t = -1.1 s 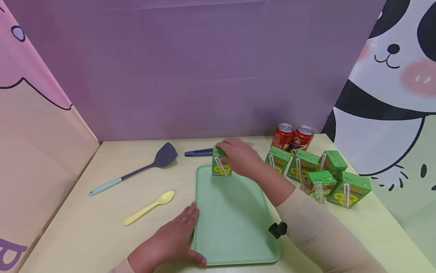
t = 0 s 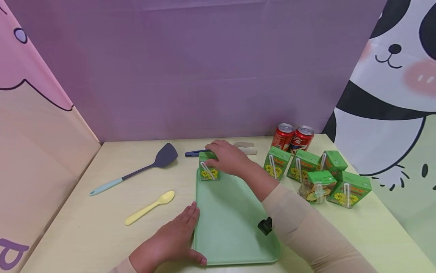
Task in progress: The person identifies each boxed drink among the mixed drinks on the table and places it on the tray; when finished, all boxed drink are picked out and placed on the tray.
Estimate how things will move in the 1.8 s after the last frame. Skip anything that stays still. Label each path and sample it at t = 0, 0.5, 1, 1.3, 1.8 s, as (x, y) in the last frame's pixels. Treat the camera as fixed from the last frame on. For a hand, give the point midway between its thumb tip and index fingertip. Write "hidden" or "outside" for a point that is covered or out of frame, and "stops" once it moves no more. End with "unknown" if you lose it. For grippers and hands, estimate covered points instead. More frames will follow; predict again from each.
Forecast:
green drink carton with yellow flowers: (277, 163) (277, 163) (276, 164) (276, 164) (265, 155)
right hand: (215, 155) (253, 138) (275, 150) (276, 153) (267, 148)

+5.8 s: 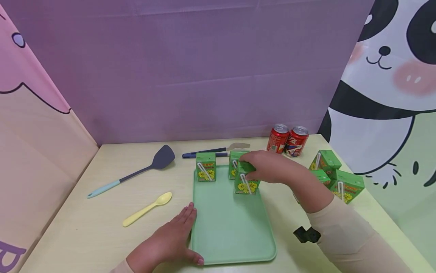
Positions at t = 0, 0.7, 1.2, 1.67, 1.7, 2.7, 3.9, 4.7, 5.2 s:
green drink carton with yellow flowers: (247, 179) (214, 189) (209, 190) stops
green drink carton with fruit picture: (319, 179) (319, 179) (319, 179) (319, 179) (319, 179) (319, 179) (300, 187) (259, 180) (244, 187)
right hand: (250, 170) (217, 179) (211, 180) (212, 178) (213, 177) (284, 163) (299, 178) (262, 172) (246, 178)

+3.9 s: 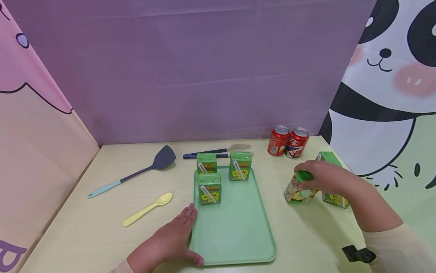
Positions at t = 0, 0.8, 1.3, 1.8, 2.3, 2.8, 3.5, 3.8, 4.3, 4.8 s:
green drink carton with fruit picture: (300, 188) (260, 181) (245, 187) stops
green drink carton with yellow flowers: (336, 198) (336, 198) (336, 198) (336, 198) (336, 198) (336, 198) (336, 198) (352, 194) (344, 195) (323, 197)
right hand: (300, 180) (263, 172) (247, 179) (244, 180) (243, 179) (281, 156) (345, 171) (348, 182) (344, 186) (323, 187)

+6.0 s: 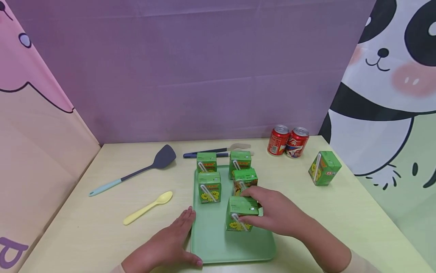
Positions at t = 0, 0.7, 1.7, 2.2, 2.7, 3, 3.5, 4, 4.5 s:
green drink carton with yellow flowers: (242, 214) (216, 220) stops
green drink carton with yellow flowers: (324, 168) (324, 168) (324, 168) (324, 168) (322, 169) (320, 169) (307, 167) (288, 180) (267, 203)
right hand: (247, 207) (222, 211) (285, 153) (332, 147) (332, 159) (331, 158) (313, 158) (292, 171) (271, 194)

